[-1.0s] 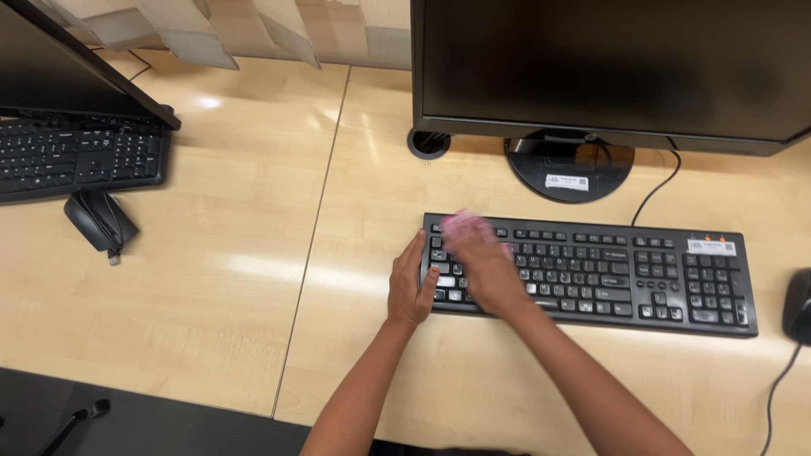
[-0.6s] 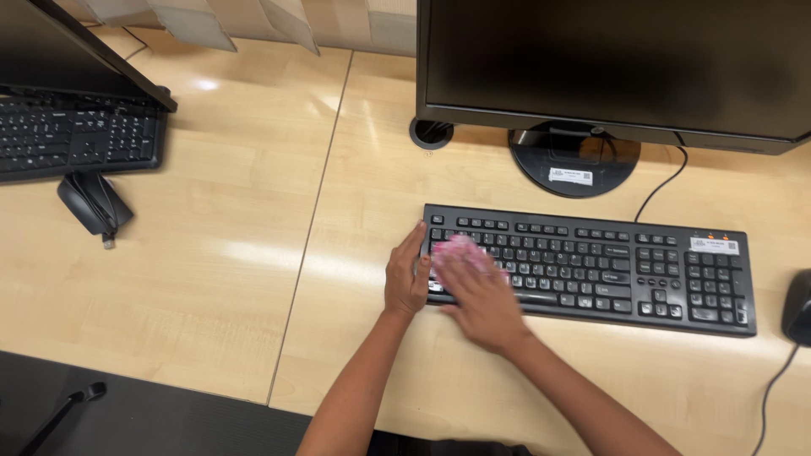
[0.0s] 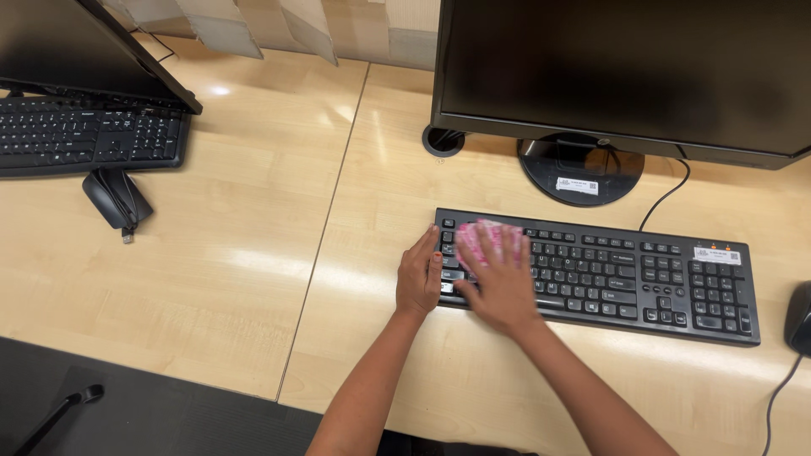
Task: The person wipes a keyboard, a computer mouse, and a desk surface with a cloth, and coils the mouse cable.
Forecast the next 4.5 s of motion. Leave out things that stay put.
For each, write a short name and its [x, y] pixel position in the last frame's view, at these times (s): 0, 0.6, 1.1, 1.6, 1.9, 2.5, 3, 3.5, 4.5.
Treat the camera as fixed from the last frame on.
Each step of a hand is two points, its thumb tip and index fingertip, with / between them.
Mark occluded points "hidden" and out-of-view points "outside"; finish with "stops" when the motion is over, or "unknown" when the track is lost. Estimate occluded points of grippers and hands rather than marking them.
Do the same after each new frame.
pink cloth: [488, 243] [588, 240] [573, 289] [671, 260] [736, 290] [599, 234] [466, 187] [426, 188] [547, 183]
left hand: [437, 250]/[436, 228] [468, 275]/[446, 223] [465, 275]/[442, 227] [461, 272]/[439, 227] [461, 271]/[441, 229] [467, 272]/[444, 225] [467, 273]/[447, 229] [470, 273]/[452, 234] [441, 215]/[435, 196]
right hand: [454, 283]/[455, 239] [545, 259]/[565, 217] [532, 321]/[546, 277] [646, 270]/[654, 234] [709, 280]/[753, 268] [571, 244]/[585, 218] [454, 203]/[455, 183] [414, 206]/[410, 191] [529, 202]/[540, 170]

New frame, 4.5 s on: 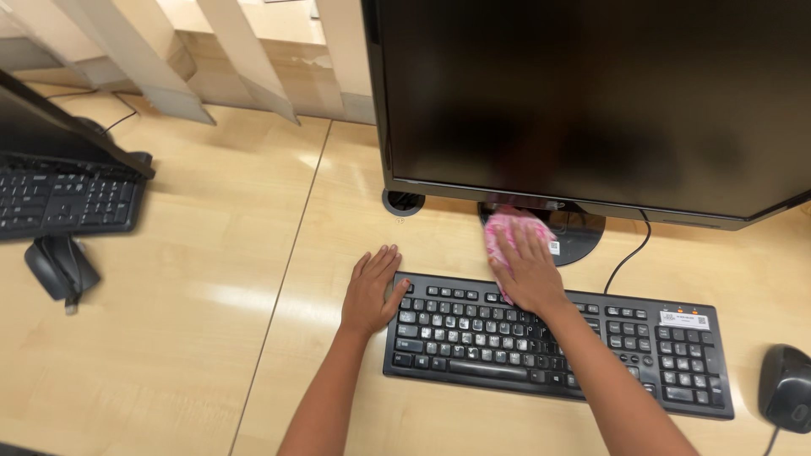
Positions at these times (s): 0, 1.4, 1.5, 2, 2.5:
pink cloth: [516, 237] [574, 258] [547, 266] [568, 309] [464, 315]
left hand: [404, 278]/[400, 256] [408, 279]/[404, 258] [409, 279]/[405, 259] [399, 285]/[393, 258] [415, 352]/[391, 305]
right hand: [498, 257]/[508, 223] [560, 253]/[581, 249] [525, 272]/[546, 262] [563, 318]/[561, 292] [432, 342]/[444, 295]

